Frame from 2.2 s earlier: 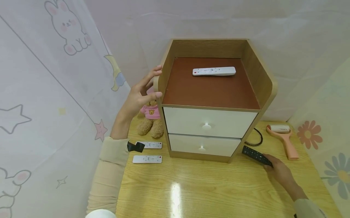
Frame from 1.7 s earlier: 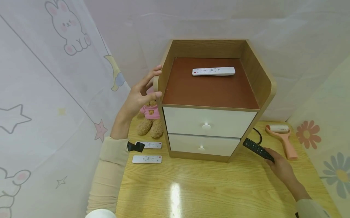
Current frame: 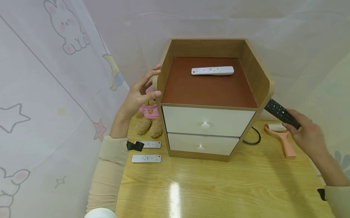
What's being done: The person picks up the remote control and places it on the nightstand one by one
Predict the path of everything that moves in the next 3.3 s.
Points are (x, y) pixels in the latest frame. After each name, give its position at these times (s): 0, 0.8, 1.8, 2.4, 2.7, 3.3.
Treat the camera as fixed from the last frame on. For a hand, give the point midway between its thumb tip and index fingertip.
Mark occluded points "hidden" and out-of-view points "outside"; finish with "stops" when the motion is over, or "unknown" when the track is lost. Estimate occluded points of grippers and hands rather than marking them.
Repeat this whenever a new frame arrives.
black remote control: (283, 114) (289, 103) (299, 75) (299, 62) (294, 57) (284, 55)
right hand: (282, 118) (287, 108) (302, 82) (304, 70) (300, 63) (290, 58)

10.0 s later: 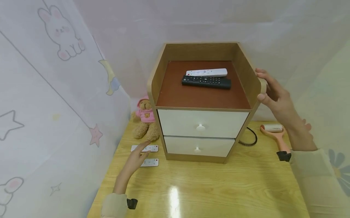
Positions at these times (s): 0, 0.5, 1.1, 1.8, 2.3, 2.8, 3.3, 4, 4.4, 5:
white remote control: (145, 162) (145, 162) (146, 163) (146, 162) (147, 163) (146, 166) (152, 165) (159, 161) (161, 156) (159, 146)
left hand: (145, 146) (142, 156) (138, 164) (136, 164) (135, 166) (134, 170) (140, 170) (145, 165) (147, 161) (145, 151)

